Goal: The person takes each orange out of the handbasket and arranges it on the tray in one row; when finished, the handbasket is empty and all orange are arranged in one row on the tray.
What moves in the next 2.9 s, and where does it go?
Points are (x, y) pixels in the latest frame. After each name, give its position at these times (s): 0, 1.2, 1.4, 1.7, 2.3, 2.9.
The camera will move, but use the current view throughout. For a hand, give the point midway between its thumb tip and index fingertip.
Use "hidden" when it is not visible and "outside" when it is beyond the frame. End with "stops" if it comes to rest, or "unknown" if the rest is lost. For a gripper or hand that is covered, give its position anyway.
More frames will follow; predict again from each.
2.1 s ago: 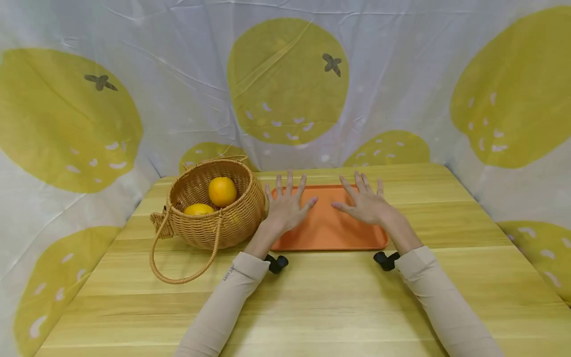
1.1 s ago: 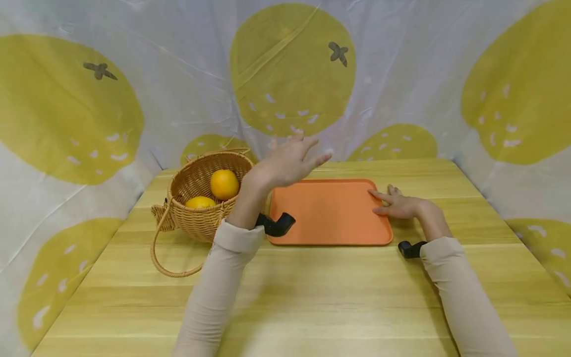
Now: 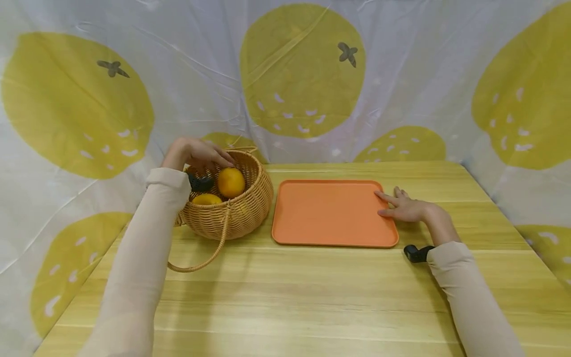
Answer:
left hand: (228, 163) (235, 184) (236, 185) (237, 185) (234, 175) unknown

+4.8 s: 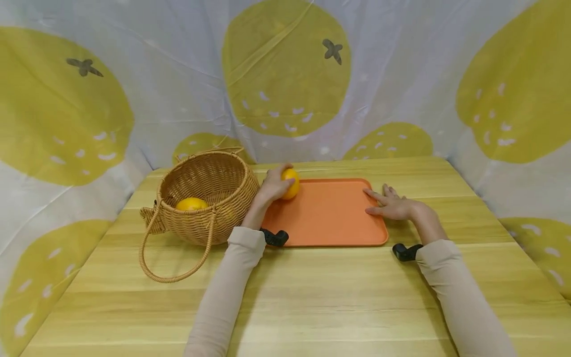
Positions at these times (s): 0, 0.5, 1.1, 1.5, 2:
left hand: (289, 172) (283, 168) (281, 167) (282, 166) (295, 155)

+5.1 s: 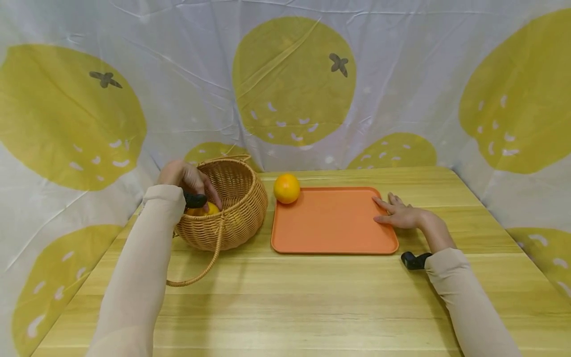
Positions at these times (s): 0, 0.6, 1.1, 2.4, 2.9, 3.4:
orange: (205, 209) (213, 203) (217, 205) (219, 195) (216, 176) (249, 136)
left hand: (205, 209) (216, 200) (219, 198) (222, 191) (224, 172) (257, 128)

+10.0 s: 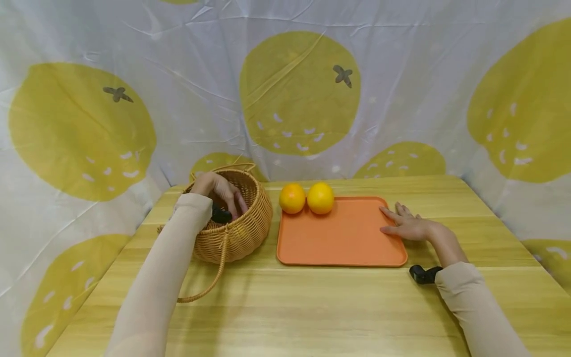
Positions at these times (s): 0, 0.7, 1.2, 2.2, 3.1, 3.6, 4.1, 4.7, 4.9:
orange: hidden hidden hidden hidden (237, 212) (237, 206) (235, 207) (231, 204) (230, 197)
left hand: (235, 221) (237, 224) (237, 226) (234, 225) (241, 210) (242, 204) (240, 209) (236, 207) (234, 198)

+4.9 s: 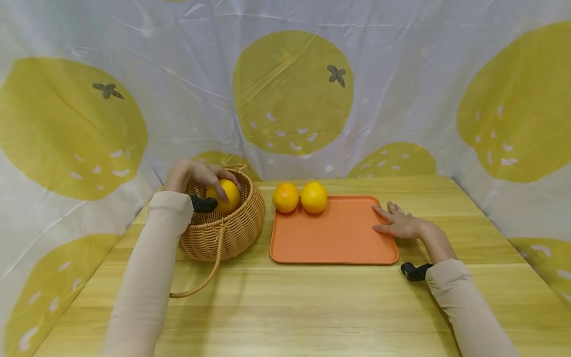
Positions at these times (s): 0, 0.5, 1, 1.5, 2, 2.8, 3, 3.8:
orange: (223, 196) (232, 162) (307, 159) (345, 193) (348, 195) (346, 195) (348, 196) (360, 201)
left hand: (227, 197) (239, 159) (312, 157) (349, 189) (353, 195) stops

